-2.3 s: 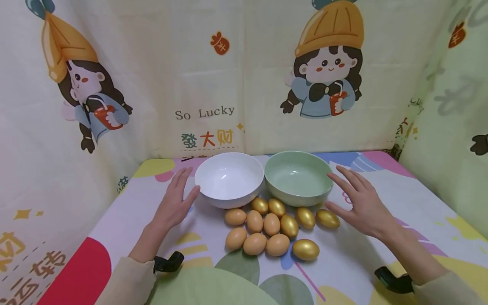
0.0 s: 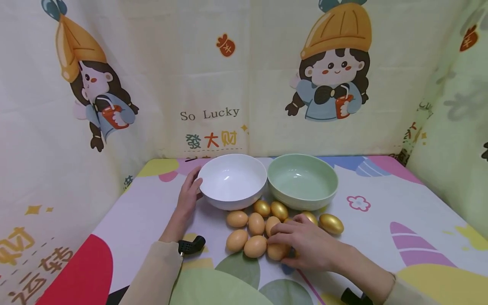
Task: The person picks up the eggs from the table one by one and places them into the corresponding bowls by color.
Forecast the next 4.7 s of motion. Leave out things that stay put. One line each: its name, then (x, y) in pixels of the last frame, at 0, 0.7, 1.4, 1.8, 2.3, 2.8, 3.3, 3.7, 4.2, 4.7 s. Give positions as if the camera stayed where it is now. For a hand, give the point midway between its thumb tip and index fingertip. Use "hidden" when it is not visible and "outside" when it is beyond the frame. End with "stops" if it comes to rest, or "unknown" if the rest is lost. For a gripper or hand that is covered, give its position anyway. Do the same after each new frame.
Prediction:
brown egg: (278, 250) (274, 217) (256, 184) (246, 181) (233, 181) (231, 186) (231, 187) (231, 189) stops
right hand: (276, 258) (271, 223) (252, 187) (243, 183) (230, 184) (227, 189) (228, 190) (229, 192) (226, 187) (226, 179)

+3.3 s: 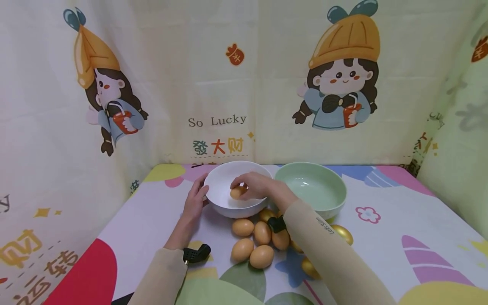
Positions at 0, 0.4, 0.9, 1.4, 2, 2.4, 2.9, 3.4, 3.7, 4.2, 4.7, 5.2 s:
right hand: (235, 196) (236, 198) (232, 193) (233, 185) (243, 190) (250, 195) (251, 208) (250, 226) (252, 236) (255, 253) (255, 264) (256, 266)

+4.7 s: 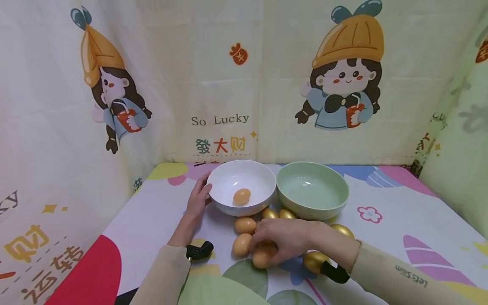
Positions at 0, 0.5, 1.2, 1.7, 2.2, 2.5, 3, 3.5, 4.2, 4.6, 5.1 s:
brown egg: (264, 256) (264, 257) (262, 225) (261, 198) (255, 186) (252, 191) (247, 189) (246, 190) (244, 192) stops
right hand: (258, 262) (259, 264) (258, 231) (257, 202) (252, 190) (249, 194) (246, 192) (244, 192) (243, 194) (242, 189) (248, 182)

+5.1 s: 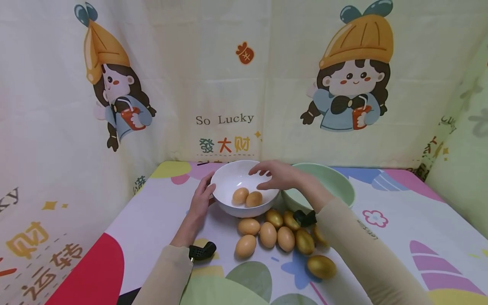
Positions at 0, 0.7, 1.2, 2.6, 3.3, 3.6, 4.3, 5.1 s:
brown egg: (246, 247) (246, 247) (246, 247) (244, 247) (243, 223) (245, 207) (251, 193) (251, 193)
right hand: (253, 184) (246, 202) (240, 229) (241, 253) (241, 229) (242, 211) (249, 194) (245, 199)

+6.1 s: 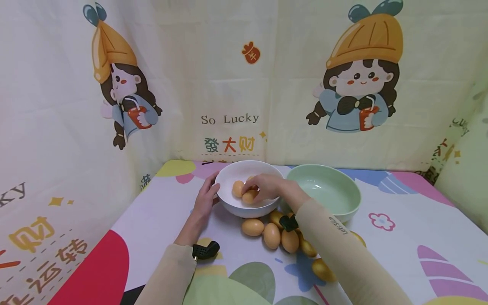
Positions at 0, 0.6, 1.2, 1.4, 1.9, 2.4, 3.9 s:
right hand: (247, 201) (251, 192) (255, 196) (254, 199) (265, 215) (277, 232) (288, 249)

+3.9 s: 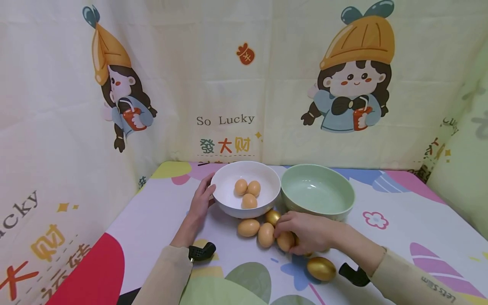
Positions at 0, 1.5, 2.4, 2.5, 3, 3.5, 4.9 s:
brown egg: (286, 240) (275, 201) (256, 183) (254, 183) (246, 186) (240, 189) (234, 197)
right hand: (283, 248) (272, 208) (252, 189) (250, 189) (242, 190) (236, 194) (233, 195)

